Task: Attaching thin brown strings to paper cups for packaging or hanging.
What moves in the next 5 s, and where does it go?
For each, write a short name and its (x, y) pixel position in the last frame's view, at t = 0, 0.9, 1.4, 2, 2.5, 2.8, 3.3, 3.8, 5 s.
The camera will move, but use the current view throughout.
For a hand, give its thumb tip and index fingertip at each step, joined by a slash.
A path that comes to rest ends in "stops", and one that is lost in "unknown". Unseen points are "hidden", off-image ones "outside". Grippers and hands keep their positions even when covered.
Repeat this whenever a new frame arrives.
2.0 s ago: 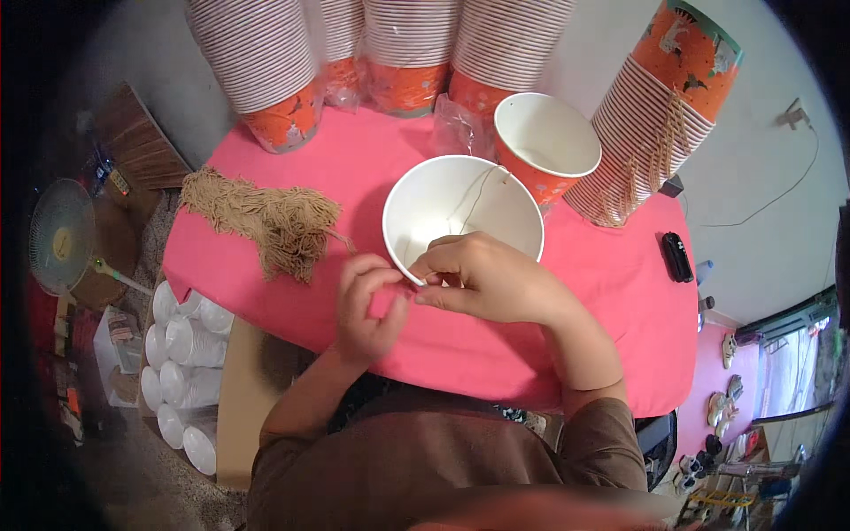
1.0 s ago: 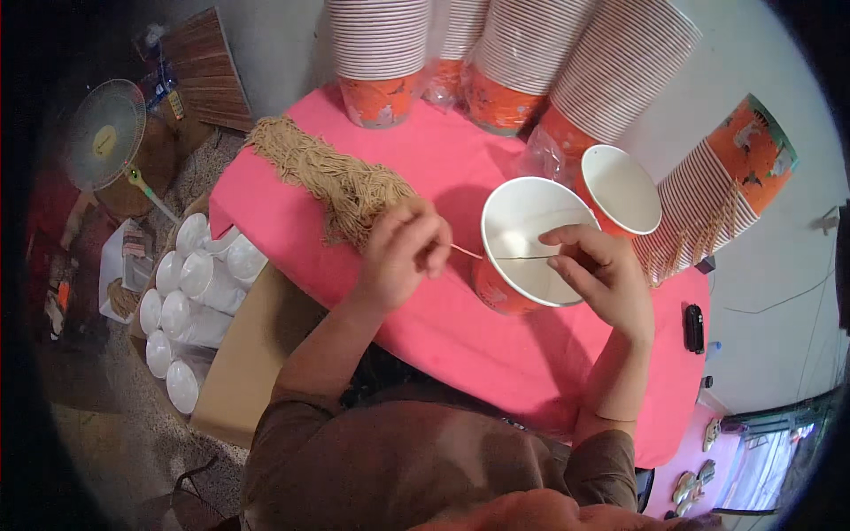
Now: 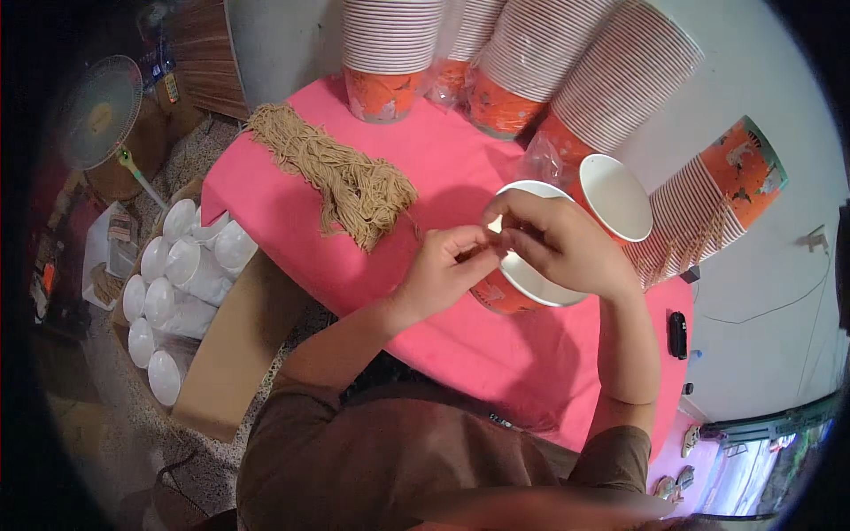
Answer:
thin brown string: (499, 243) (496, 247) (481, 253) (473, 246) (470, 247) (478, 247) (477, 248) (483, 240) (487, 240)
left hand: (495, 251)/(499, 251) (478, 250)/(487, 247) (463, 246)/(469, 243) (472, 251)/(468, 248) (462, 244)/(462, 242) (461, 246)/(464, 245) (462, 243)/(467, 244) (473, 248)/(473, 253) (474, 245)/(478, 240)
right hand: (515, 236)/(498, 219) (520, 256)/(516, 242) (476, 242)/(477, 231) (474, 240)/(486, 233) (482, 241)/(491, 233) (494, 249)/(494, 235) (482, 241)/(478, 231) (481, 220)/(485, 212) (486, 221)/(489, 213)

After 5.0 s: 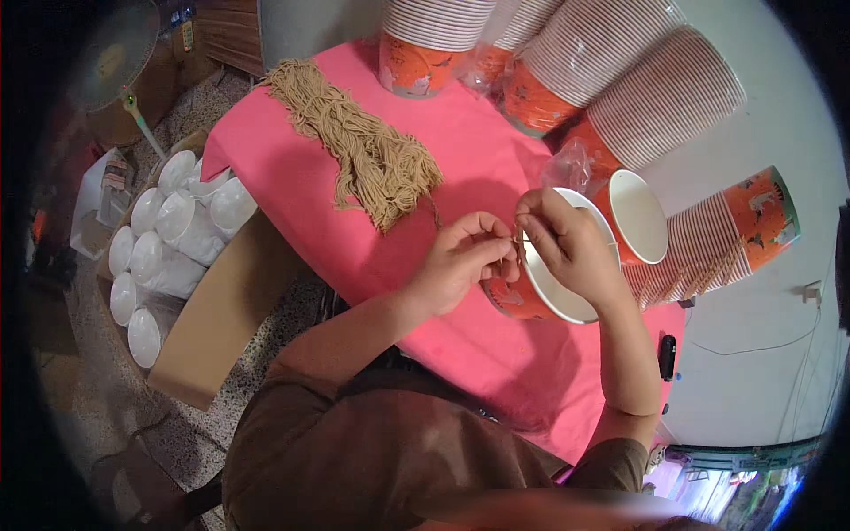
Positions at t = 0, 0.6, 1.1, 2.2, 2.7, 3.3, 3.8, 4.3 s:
left hand: (504, 244)/(508, 239) (508, 245)/(509, 245) (504, 248)/(508, 242) (500, 246)/(502, 241) (503, 250)/(504, 245) (499, 248)/(502, 242) (500, 254)/(504, 250) (503, 257)/(504, 257)
right hand: (524, 222)/(528, 214) (525, 226)/(530, 221) (530, 258)/(532, 243) (542, 241)/(540, 232) (532, 243)/(528, 236) (511, 237)/(512, 228) (516, 231)/(515, 229) (515, 236)/(520, 234)

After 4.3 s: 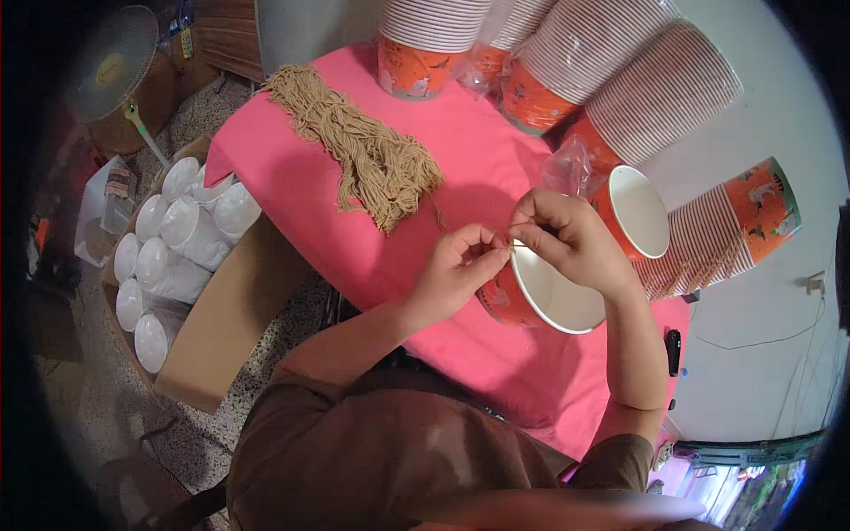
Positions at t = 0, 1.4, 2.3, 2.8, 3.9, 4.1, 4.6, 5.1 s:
orange paper cup: (546, 268) (545, 272) (561, 284) (561, 286) (572, 259) (572, 268) (718, 227) (802, 198)
thin brown string: (513, 244) (512, 246) (556, 231) (560, 253) (557, 306) (561, 290) (713, 256) (800, 229)
left hand: (505, 254)/(506, 254) (503, 251)/(497, 245) (520, 258)/(522, 253) (525, 259)/(531, 231) (527, 251)/(539, 248) (537, 232)/(545, 225) (537, 197)/(547, 184) (506, 227)/(512, 224)
right hand: (516, 233)/(520, 231) (525, 258)/(533, 242) (592, 207)/(599, 202) (596, 273)/(597, 243) (580, 352)/(583, 342) (581, 350)/(584, 339) (802, 282)/(801, 257) unknown

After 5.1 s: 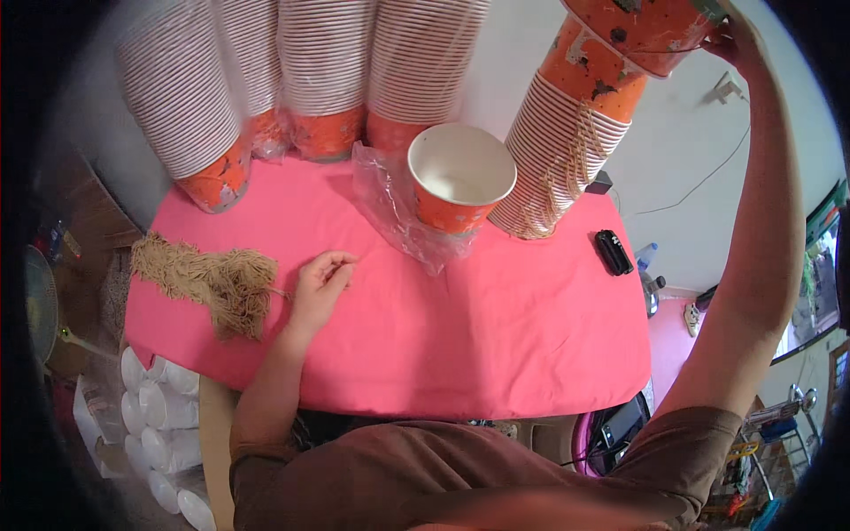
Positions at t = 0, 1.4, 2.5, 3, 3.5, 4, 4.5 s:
orange paper cup: (644, 20) (608, 58) stops
thin brown string: (664, 52) (633, 86) (633, 95) (634, 104) (597, 118) (597, 118) hidden
right hand: outside/(705, 2) (661, 35)/(665, 48) (661, 37)/(663, 57) (662, 33)/(657, 64) (633, 167)/(636, 176) (614, 144)/(617, 132) (615, 114)/(619, 109)

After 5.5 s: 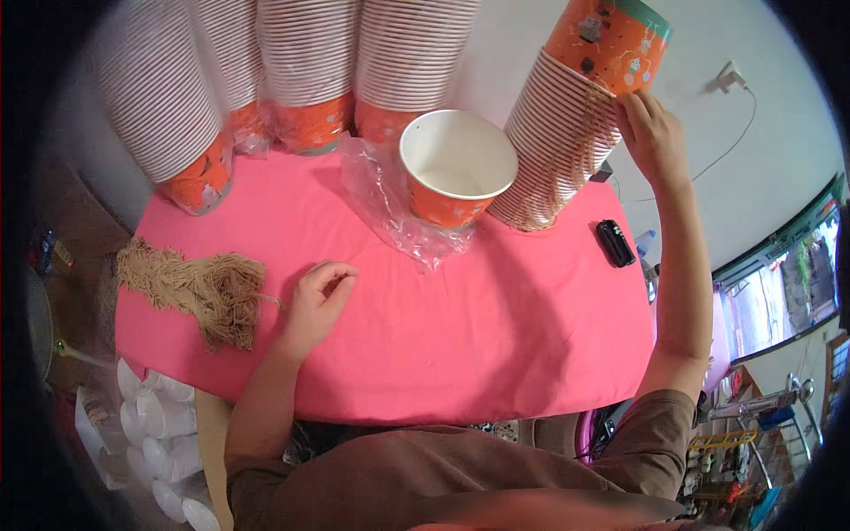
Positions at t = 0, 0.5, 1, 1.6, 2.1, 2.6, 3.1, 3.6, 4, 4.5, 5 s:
orange paper cup: (457, 167) (457, 160) (413, 246) (409, 266) (414, 265) (428, 273) (402, 284) (387, 295) stops
thin brown string: hidden hidden hidden hidden (251, 310) (263, 346) (273, 342) (282, 340) (283, 338) (361, 303) (423, 278)
left hand: (351, 281)/(354, 274) (353, 279)/(355, 272) (283, 292)/(278, 285) (287, 302)/(284, 300) (319, 326)/(313, 323) (358, 365)/(354, 361) (340, 343)/(337, 339) (361, 317)/(351, 314) (359, 310)/(352, 310) (364, 312)/(355, 308) (328, 329)/(330, 315)
right hand: (620, 109)/(625, 103) (472, 205)/(471, 195) (473, 313)/(456, 309) (475, 321)/(457, 317) (475, 317)/(462, 313) (509, 325)/(478, 307) (452, 338)/(427, 327) (421, 329)/(415, 315) (397, 307)/(392, 296) (381, 301)/(368, 289) (583, 214)/(584, 213)

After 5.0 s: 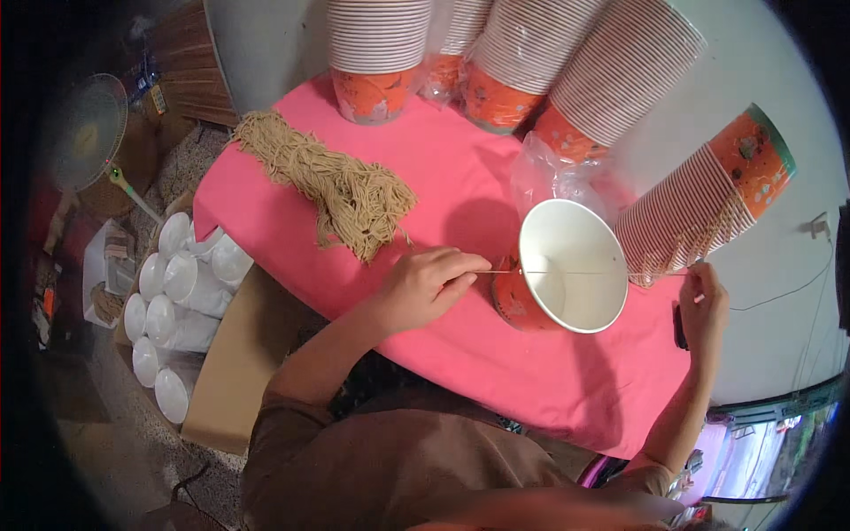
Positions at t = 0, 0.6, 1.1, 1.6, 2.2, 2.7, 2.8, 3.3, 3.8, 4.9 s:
orange paper cup: (562, 267) (562, 267) (562, 267) (562, 267) (553, 272) (549, 278) (547, 278) (552, 276) (551, 273) (546, 273)
thin brown string: (571, 272) (578, 287) (530, 267) (503, 258) (515, 244) (505, 260) (504, 262) (494, 255) (507, 263) (514, 257)
left hand: (472, 277)/(483, 265) (462, 299)/(483, 295) (486, 243)/(494, 247) (483, 244)/(493, 249) (494, 264)/(496, 267) (485, 261)/(490, 260) (493, 262)/(496, 260) (493, 256)/(488, 252) (486, 256)/(483, 259) (499, 253)/(505, 248)
right hand: (692, 280)/(693, 279) (626, 299)/(628, 271) (573, 273)/(572, 267) (530, 225)/(523, 203) (546, 225)/(552, 214) (509, 253)/(513, 243) (508, 254)/(515, 245) (507, 254)/(512, 250) (524, 257)/(523, 247) (526, 241)/(527, 241)

